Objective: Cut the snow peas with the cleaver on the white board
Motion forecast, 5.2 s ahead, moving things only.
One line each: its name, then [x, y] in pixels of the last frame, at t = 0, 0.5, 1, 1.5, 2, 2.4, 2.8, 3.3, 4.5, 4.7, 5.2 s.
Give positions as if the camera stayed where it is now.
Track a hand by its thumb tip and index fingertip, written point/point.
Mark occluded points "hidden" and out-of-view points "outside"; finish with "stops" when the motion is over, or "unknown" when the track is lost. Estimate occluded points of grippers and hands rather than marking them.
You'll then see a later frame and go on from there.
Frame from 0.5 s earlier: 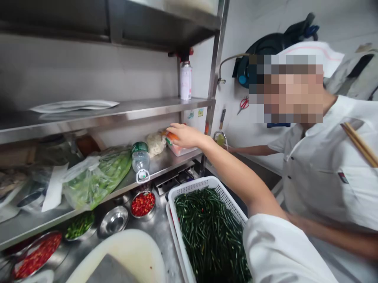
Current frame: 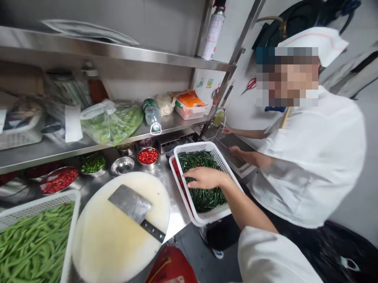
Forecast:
cleaver with black handle: [135, 208] [135, 208] [135, 208] [135, 204] [116, 214] [122, 205] hidden hidden [101, 262] outside [134, 277]
right hand: [188, 187]/[181, 178] outside outside [142, 230]/[149, 218] [117, 262]/[123, 253] [123, 232]/[130, 222] unknown

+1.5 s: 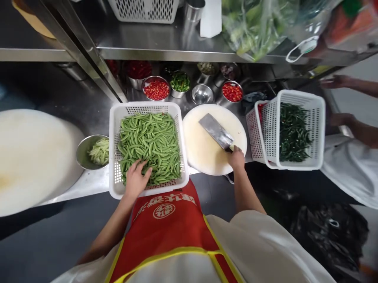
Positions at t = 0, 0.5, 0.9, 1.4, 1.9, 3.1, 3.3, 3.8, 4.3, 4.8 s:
cleaver with black handle: [218, 132] [214, 134] [218, 130] hidden hidden [212, 161] [218, 189] [236, 176] [243, 130] [238, 125]
left hand: [149, 168]/[146, 163] [147, 170]/[147, 167] [162, 165]/[160, 162] [188, 157]/[188, 155] [211, 152]/[205, 149] [145, 162]/[145, 160] [148, 167]/[149, 166] [147, 170]/[147, 168] [178, 161]/[176, 159] [200, 160]/[197, 158]
right hand: [229, 152]/[231, 147] [220, 164]/[219, 161] [225, 149]/[222, 144] unknown

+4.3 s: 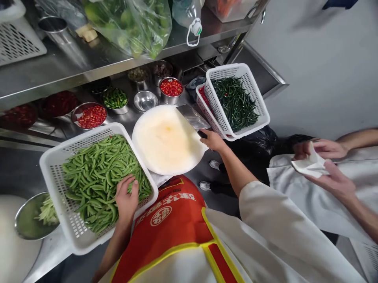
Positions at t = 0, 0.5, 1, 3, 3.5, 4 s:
cleaver with black handle: [193, 119] [187, 117] [187, 142] [157, 151] stops
left hand: [134, 181]/[135, 179] [155, 170]/[154, 168] [158, 171]/[158, 175] unknown
right hand: [202, 141]/[200, 131] [196, 138]/[193, 128] [201, 168]/[197, 157] unknown

